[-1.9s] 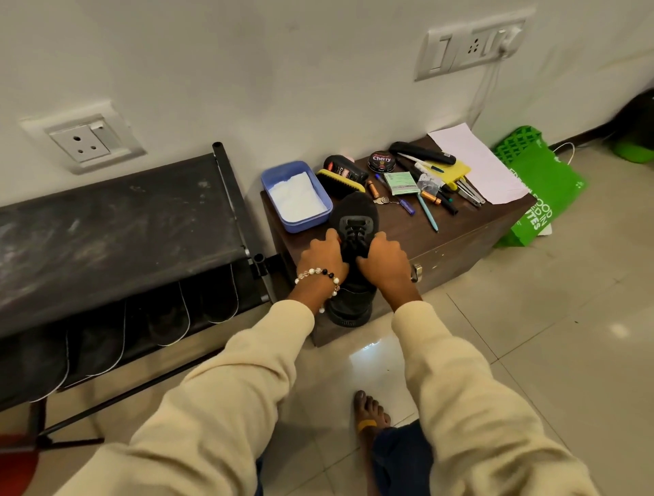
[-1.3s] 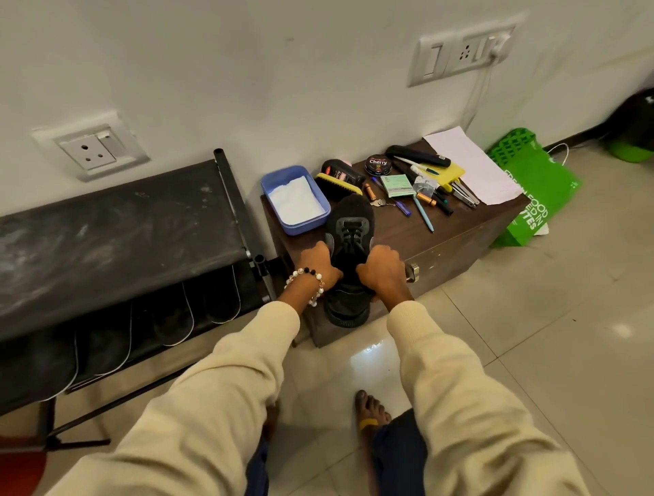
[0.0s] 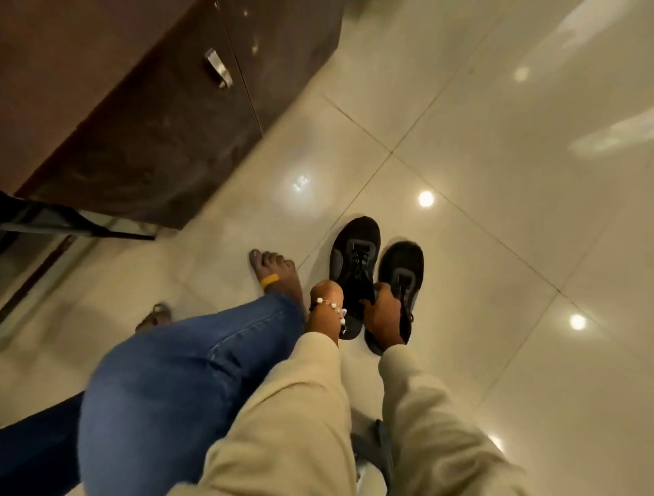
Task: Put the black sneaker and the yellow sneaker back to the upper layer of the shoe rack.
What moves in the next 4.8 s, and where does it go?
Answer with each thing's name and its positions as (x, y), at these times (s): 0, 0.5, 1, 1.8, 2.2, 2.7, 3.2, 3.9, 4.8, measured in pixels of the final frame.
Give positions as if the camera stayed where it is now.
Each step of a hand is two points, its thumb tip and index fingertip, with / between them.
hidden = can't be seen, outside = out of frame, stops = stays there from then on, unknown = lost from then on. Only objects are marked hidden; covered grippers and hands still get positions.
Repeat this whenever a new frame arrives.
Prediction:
black sneaker: (354, 274) (353, 287) (353, 301) hidden hidden hidden hidden hidden hidden

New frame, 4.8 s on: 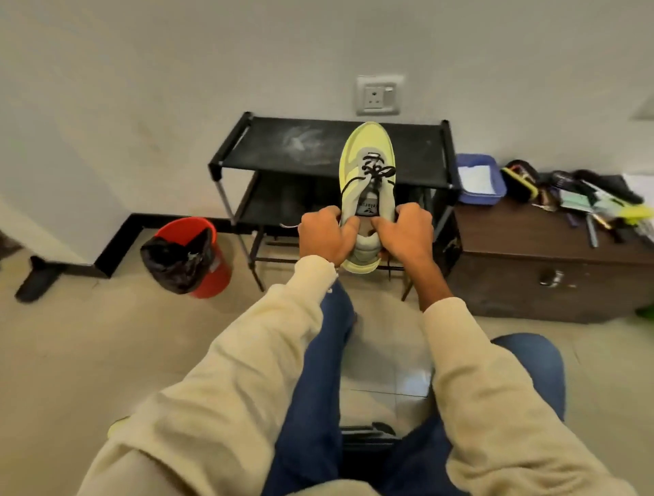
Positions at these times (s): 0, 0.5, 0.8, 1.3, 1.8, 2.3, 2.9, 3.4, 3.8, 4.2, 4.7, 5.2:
yellow and grey sneaker: (367, 196) (513, 219) (517, 230) (511, 234) stops
left hand: (353, 214)/(342, 226) (496, 230)/(479, 238) (508, 236)/(489, 244) (508, 222)/(482, 238) (506, 208)/(514, 206) (510, 208)/(515, 207) (507, 203)/(506, 203) (513, 209)/(516, 206) (512, 204)/(509, 207) (515, 213)/(521, 211) (508, 204)/(512, 205) (506, 199)/(507, 201)
right hand: (373, 216)/(385, 223) (515, 238)/(518, 249) (524, 243)/(528, 252) (516, 232)/(520, 251) (546, 220)/(539, 213) (538, 222)/(525, 215) (535, 222)/(524, 215) (527, 221)/(527, 217) (535, 222)/(532, 218) (529, 224)/(530, 220) (538, 222)/(535, 221) (537, 225)/(534, 227)

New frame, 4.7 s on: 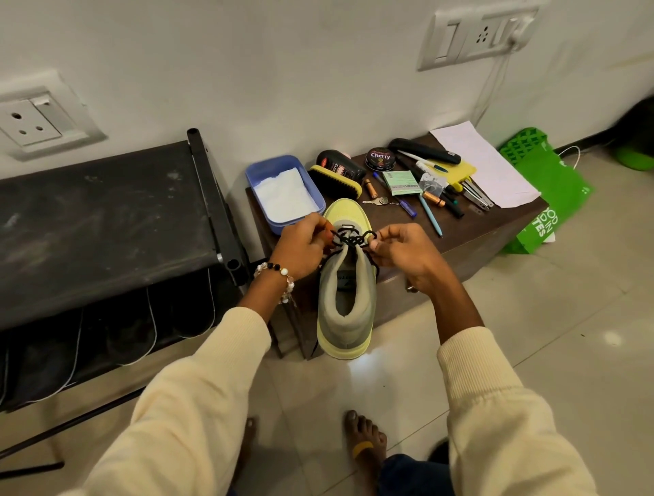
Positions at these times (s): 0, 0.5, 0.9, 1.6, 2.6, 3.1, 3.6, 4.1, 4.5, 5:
yellow and grey sneaker: (346, 276) (347, 276) (347, 277) (346, 276) (346, 277) (346, 277) (352, 296) (378, 372) (377, 364) (371, 346)
left hand: (326, 233)/(332, 231) (321, 226)/(325, 228) (331, 234)/(329, 232) (319, 245)/(314, 256) (333, 243)/(326, 251) (324, 229)/(327, 239) (357, 112)/(379, 103) outside outside outside
right hand: (371, 244)/(367, 244) (373, 246)/(370, 249) (369, 246)/(368, 247) (383, 256)/(384, 265) (370, 250)/(369, 259) (383, 241)/(379, 245) (413, 128)/(407, 128) outside outside outside

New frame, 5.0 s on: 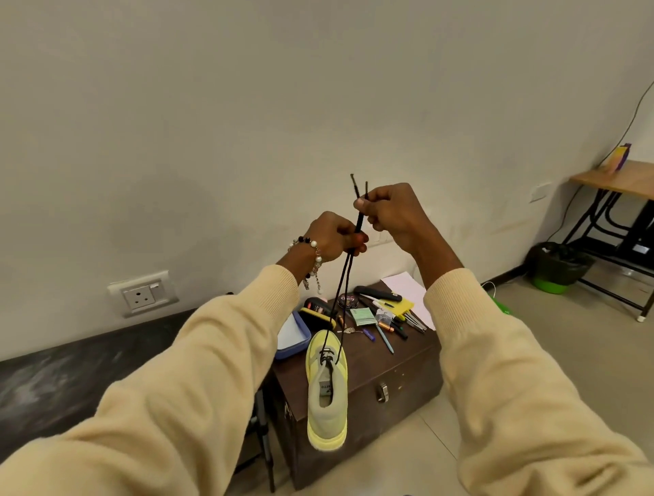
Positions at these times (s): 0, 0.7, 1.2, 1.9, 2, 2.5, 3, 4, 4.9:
left hand: (358, 238)/(357, 240) (347, 242)/(350, 235) (307, 262)/(308, 258) (328, 310)/(331, 306) (329, 314)/(333, 311) (304, 319)/(306, 319) (323, 360)/(321, 354) (326, 371)/(323, 369) (323, 379)/(319, 376)
right hand: (358, 205)/(359, 209) (342, 285)/(340, 280) (332, 279)/(335, 281) (352, 319)/(349, 322) (339, 333)/(335, 336) (326, 333)/(326, 341) (333, 350)/(334, 350) (331, 376)/(328, 370) (330, 373)/(338, 362)

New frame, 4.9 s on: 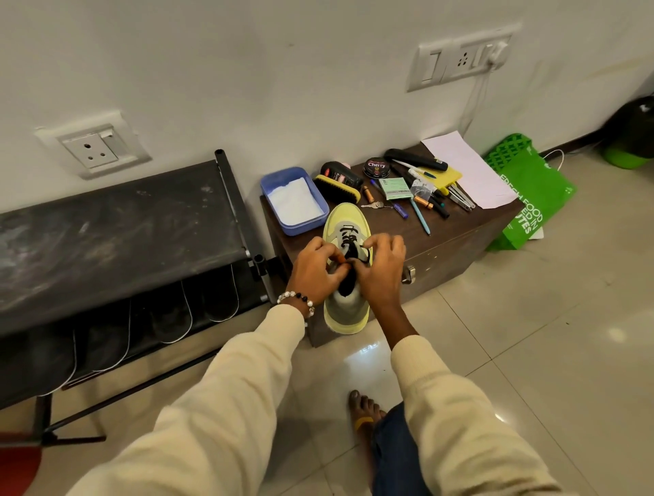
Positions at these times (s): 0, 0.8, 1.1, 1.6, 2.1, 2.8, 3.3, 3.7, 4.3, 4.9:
yellow and grey sneaker: (347, 268) (347, 267) (347, 268) (347, 267) (349, 266) (348, 266) (338, 296) (105, 391) outside outside
left hand: (345, 265)/(340, 260) (345, 250)/(345, 242) (344, 254)/(344, 249) (351, 256)/(341, 250) (342, 254)/(325, 245) (345, 269)/(329, 269) (330, 302)/(316, 304) (64, 455)/(34, 429) outside outside
right hand: (354, 258)/(365, 245) (355, 256)/(355, 242) (353, 258)/(354, 253) (355, 262)/(353, 254) (350, 264)/(361, 242) (348, 262)/(372, 253) (337, 305)/(363, 286) (52, 487)/(116, 379) outside outside

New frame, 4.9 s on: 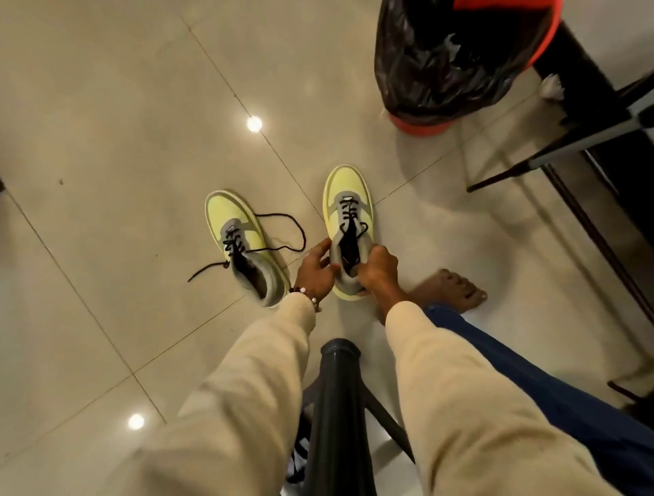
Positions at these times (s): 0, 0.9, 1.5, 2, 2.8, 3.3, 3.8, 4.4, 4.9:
yellow and grey sneaker: (349, 232) (345, 249) (345, 249) (345, 249) hidden hidden hidden hidden hidden
yellow and grey sneaker: (244, 248) (238, 250) (287, 189) hidden hidden outside outside outside outside
left hand: (335, 268)/(330, 239) (262, 294)/(253, 297) (287, 274)/(285, 263) unknown
right hand: (356, 266)/(365, 255) (286, 317)/(282, 282) (308, 248)/(340, 234) unknown

